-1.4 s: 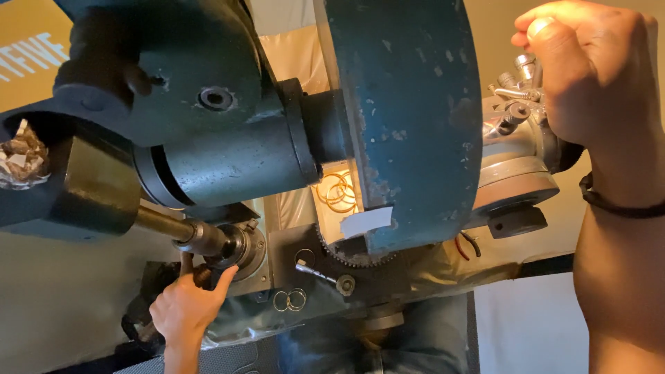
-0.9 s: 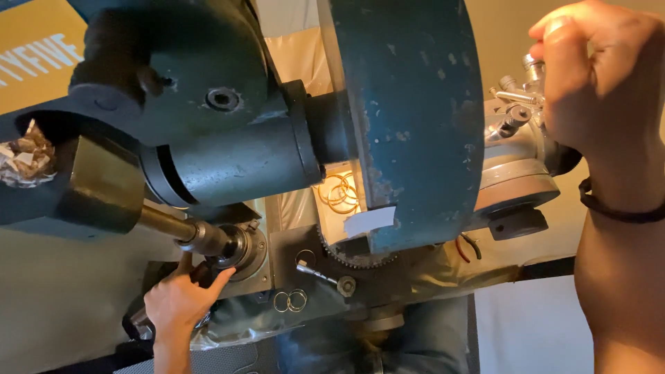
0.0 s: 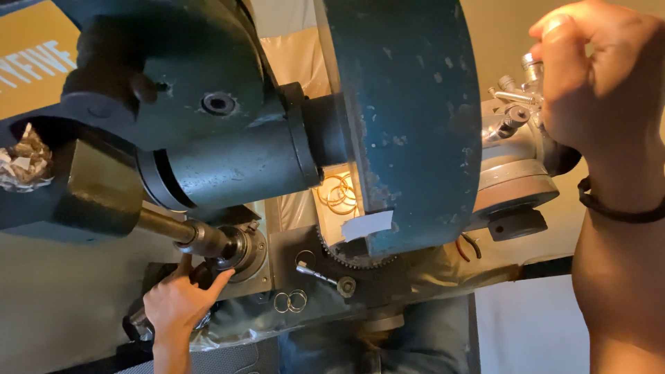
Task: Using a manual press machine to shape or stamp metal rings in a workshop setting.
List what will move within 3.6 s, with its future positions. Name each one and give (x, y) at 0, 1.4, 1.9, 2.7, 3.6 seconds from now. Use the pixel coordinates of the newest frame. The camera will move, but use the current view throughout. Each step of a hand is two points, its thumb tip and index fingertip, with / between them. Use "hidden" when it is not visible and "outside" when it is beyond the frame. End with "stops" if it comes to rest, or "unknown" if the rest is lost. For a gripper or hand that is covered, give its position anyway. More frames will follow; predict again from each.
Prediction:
left hand: (229, 274)/(194, 254) (233, 272)/(198, 269) (229, 273)/(197, 265) (231, 272)/(196, 256) (232, 271)/(199, 272)
right hand: (561, 27)/(533, 50) (548, 28)/(520, 45) (552, 28)/(523, 49) (547, 31)/(519, 42) (547, 25)/(518, 48)

